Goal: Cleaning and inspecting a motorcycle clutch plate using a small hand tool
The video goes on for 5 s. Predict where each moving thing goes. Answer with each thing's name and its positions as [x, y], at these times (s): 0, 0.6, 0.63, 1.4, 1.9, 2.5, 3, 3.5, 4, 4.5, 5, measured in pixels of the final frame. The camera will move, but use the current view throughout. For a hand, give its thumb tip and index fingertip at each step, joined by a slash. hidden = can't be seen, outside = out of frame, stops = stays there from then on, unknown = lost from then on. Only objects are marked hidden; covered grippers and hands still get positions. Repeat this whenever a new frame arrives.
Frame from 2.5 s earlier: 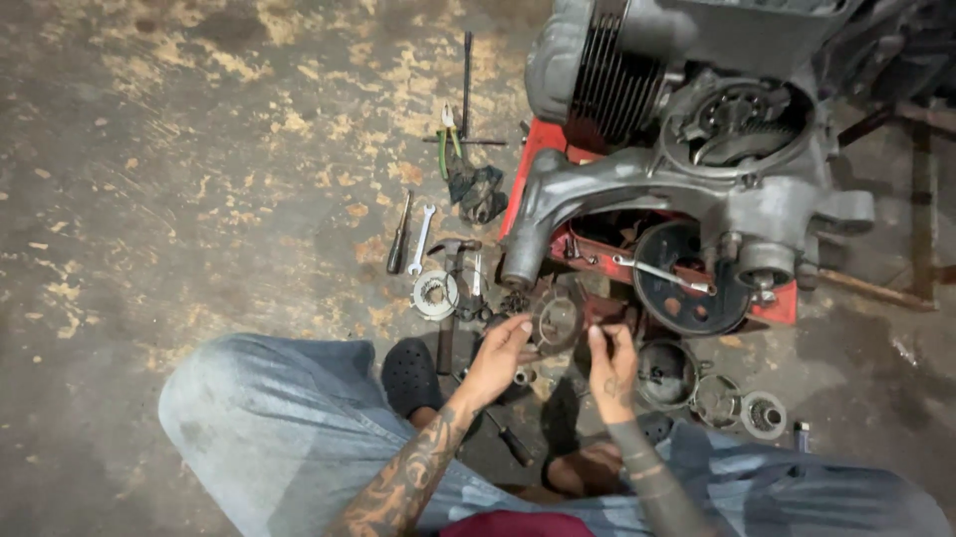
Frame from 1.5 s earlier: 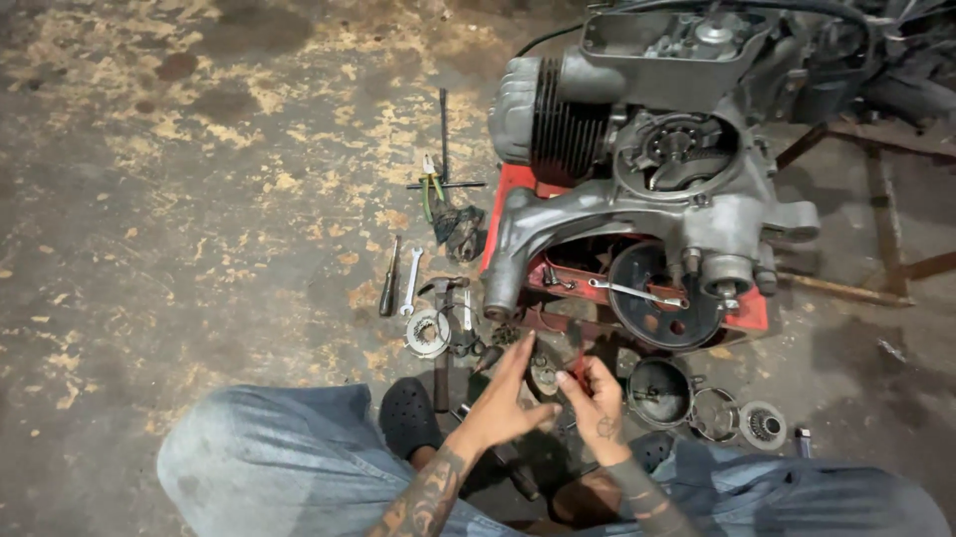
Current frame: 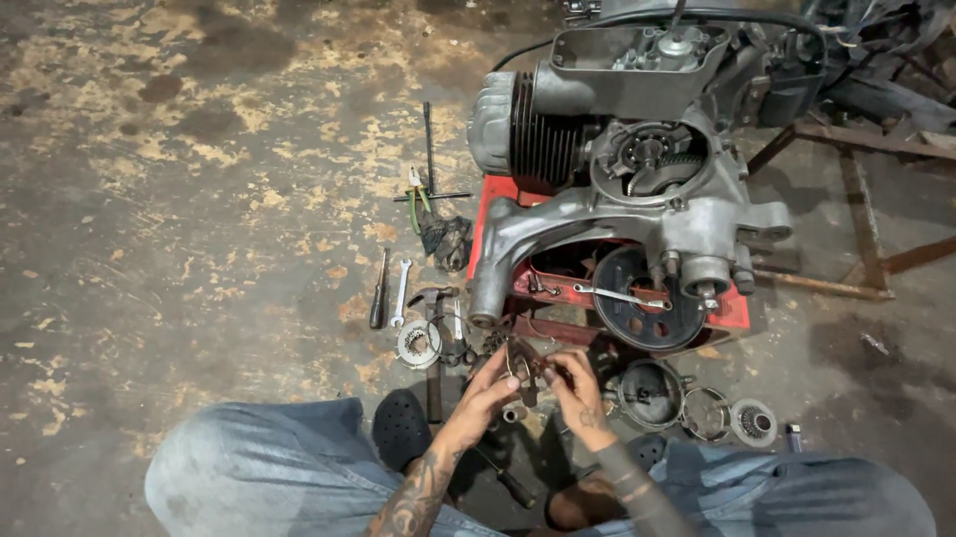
brown ring-shaped clutch friction plate: [520, 367] [519, 367] [519, 368] [497, 345] [493, 343] [449, 344] [296, 375] [416, 358] [435, 363] [517, 343] [539, 348]
small red-handled wire brush: [550, 371] [549, 371] [549, 372] [546, 373] [543, 377] [537, 364] [567, 375] [687, 359] outside [695, 312] [610, 380]
left hand: [513, 384]/[519, 344] [511, 381]/[522, 347] [512, 382]/[522, 345] [519, 371]/[469, 318] [516, 371]/[461, 320] [473, 352]/[432, 327] [248, 415]/[290, 305] [362, 340]/[419, 342] [396, 338]/[445, 337] [476, 308]/[534, 324] [494, 330]/[548, 325]
right hand: [549, 374]/[548, 360] [552, 380]/[551, 369] [551, 382]/[550, 371] [554, 385]/[554, 382] [553, 389]/[552, 386] [550, 379]/[553, 375] [589, 389]/[589, 380] [706, 384]/[705, 368] outside [701, 339]/[697, 320] [620, 390]/[628, 383]

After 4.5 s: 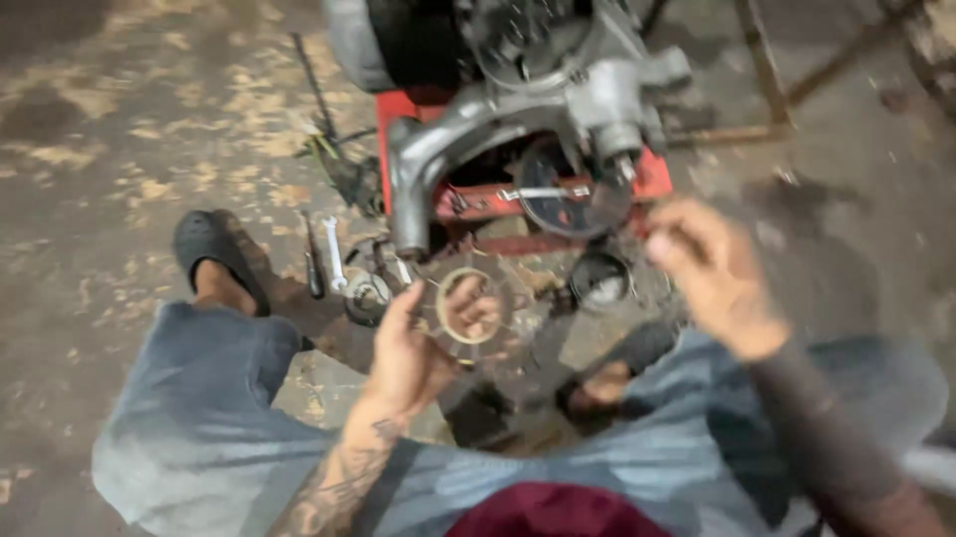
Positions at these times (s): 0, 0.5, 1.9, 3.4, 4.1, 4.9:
brown ring-shaped clutch friction plate: [469, 306] [496, 302] [464, 295] [470, 329] [495, 333] [514, 346]
small red-handled wire brush: [645, 224] [575, 315] [548, 303] [562, 294] [572, 290] [563, 295]
left hand: [414, 281]/[482, 280] [443, 297]/[500, 275] [404, 284]/[466, 265] [420, 299]/[452, 319] [443, 299]/[509, 307] [464, 306]/[530, 322]
right hand: [656, 251]/[648, 232] [588, 322]/[594, 314] [564, 302]/[570, 290] [579, 297]/[585, 282] [596, 292]/[599, 275] [589, 298]/[595, 287]

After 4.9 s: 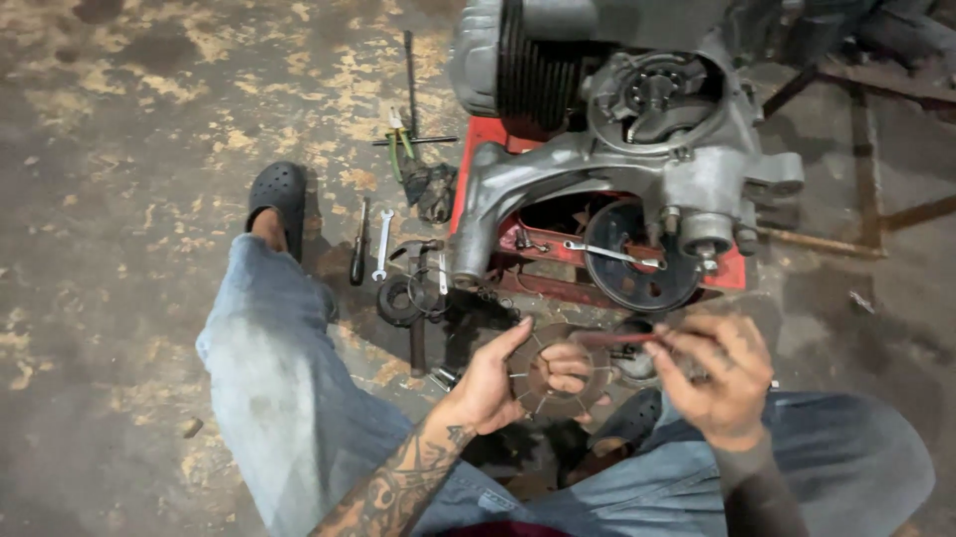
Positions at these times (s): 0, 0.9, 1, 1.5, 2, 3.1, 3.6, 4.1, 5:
brown ring-shaped clutch friction plate: [562, 371] [567, 373] [564, 374] [565, 374] [566, 369] [531, 333] [515, 326] [516, 327] [537, 333]
small red-handled wire brush: [627, 337] [613, 337] [601, 345] [600, 356] [606, 349] [560, 382] [571, 373] [598, 353] [597, 356]
left hand: [522, 319]/[582, 353] [532, 330]/[589, 350] [533, 326]/[595, 345] [537, 319]/[597, 348] [529, 312]/[595, 342] [481, 310]/[549, 295] [462, 306]/[529, 282] [466, 306]/[529, 291] [488, 306]/[541, 310]
right hand: [652, 347]/[663, 338] [641, 336]/[646, 338] [626, 350]/[634, 351] [620, 353]/[629, 353] [620, 348]/[626, 341] [579, 390]/[588, 375] [594, 378]/[603, 372] [619, 360]/[633, 359] [619, 366]/[628, 353]

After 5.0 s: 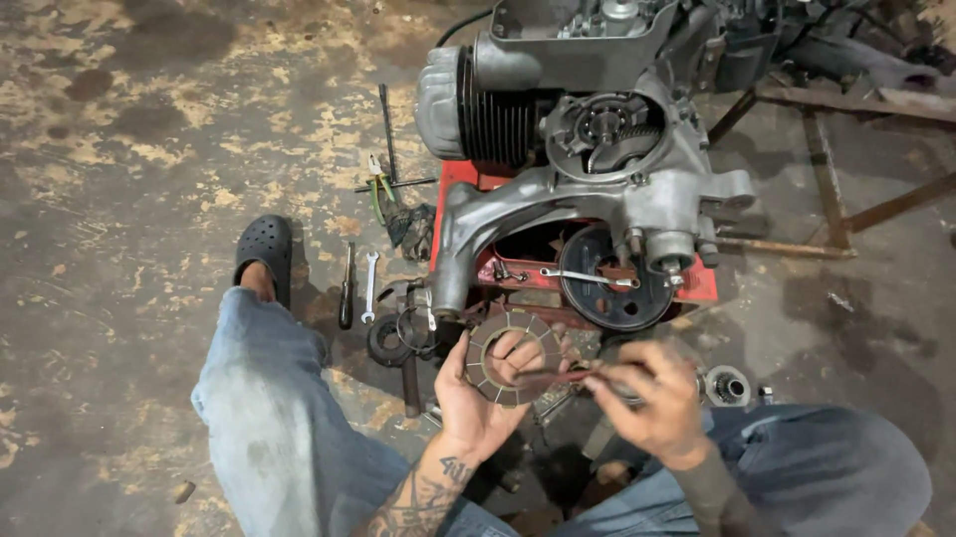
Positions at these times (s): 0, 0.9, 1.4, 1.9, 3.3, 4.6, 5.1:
brown ring-shaped clutch friction plate: [512, 358] [524, 367] [534, 371] [543, 382] [551, 397] [560, 401] [558, 406]
small red-handled wire brush: [572, 376] [585, 374] [616, 354] [629, 350] [598, 373] [592, 378] [584, 387]
left hand: [464, 336]/[515, 335] [479, 336]/[509, 358] [490, 337]/[519, 365] [500, 343]/[529, 371] [519, 357]/[578, 370] [527, 363]/[570, 369] [534, 367]/[574, 383]
right hand: [594, 383]/[601, 370] [606, 383]/[606, 365] [628, 364]/[634, 350] [644, 362]/[650, 347] [617, 379]/[621, 358] [608, 386]/[615, 366] [605, 394]/[609, 372]

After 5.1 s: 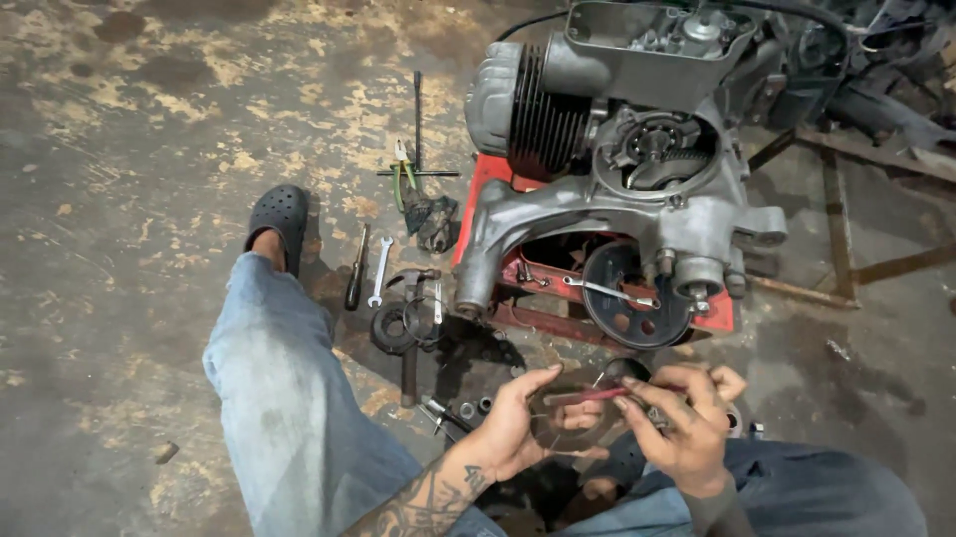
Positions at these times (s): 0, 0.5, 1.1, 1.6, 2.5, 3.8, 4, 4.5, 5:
brown ring-shaped clutch friction plate: [571, 410] [570, 406] [571, 408] [572, 413] [564, 403] [559, 383] [550, 377] [544, 360] [526, 352]
small red-handled wire brush: [600, 394] [610, 393] [595, 400] [597, 406] [578, 409] [578, 393] [568, 394] [577, 396] [586, 388]
left hand: [551, 368]/[588, 389] [547, 370]/[591, 377] [549, 373]/[580, 383] [553, 377]/[588, 385] [538, 362]/[582, 390] [526, 343]/[580, 351] [510, 343]/[557, 348] [503, 332]/[559, 327] [478, 327]/[525, 321]
right hand: [621, 403]/[628, 382] [625, 397]/[638, 389] [612, 408]/[620, 389] [611, 411]/[621, 399] [595, 414]/[604, 401] [597, 398]/[605, 389] [585, 402]/[593, 386] [591, 405]/[602, 394] [603, 393]/[613, 386]

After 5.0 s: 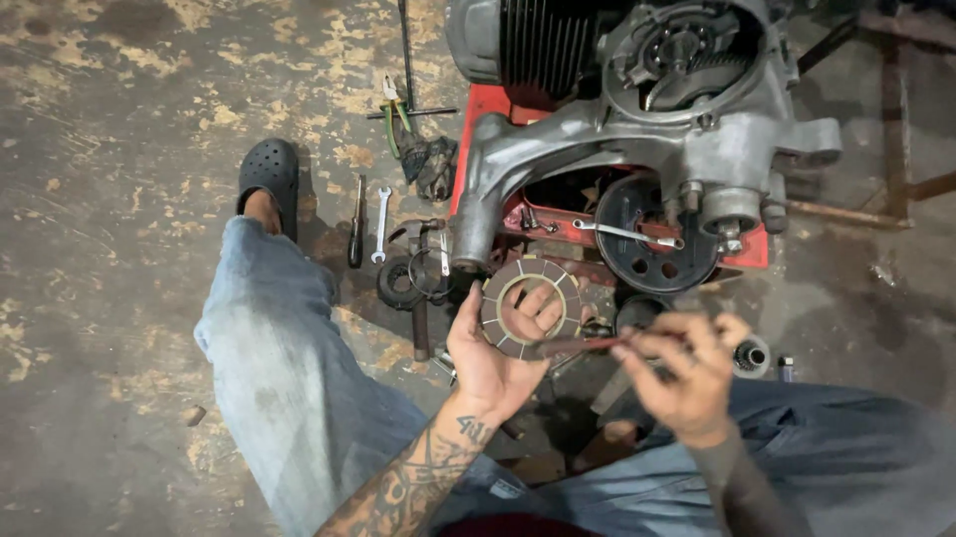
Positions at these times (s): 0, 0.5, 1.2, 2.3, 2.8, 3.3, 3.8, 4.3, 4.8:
brown ring-shaped clutch friction plate: [530, 309] [525, 308] [540, 321] [387, 246] outside [391, 328] [381, 279] [365, 204] [640, 165]
small red-handled wire brush: [597, 343] [608, 342] [607, 351] [848, 237] outside [896, 291] [861, 308] outside [868, 179]
left hand: [477, 285]/[528, 276] [470, 285]/[518, 284] [488, 288]/[558, 286] [320, 202]/[393, 186] outside [346, 307]/[393, 260] unknown
right hand: [616, 347]/[626, 340] [627, 347]/[639, 338] [627, 356]/[638, 348] [854, 259]/[857, 254] outside [924, 322]/[920, 324] [890, 339]/[897, 340] outside [887, 209]/[900, 173]

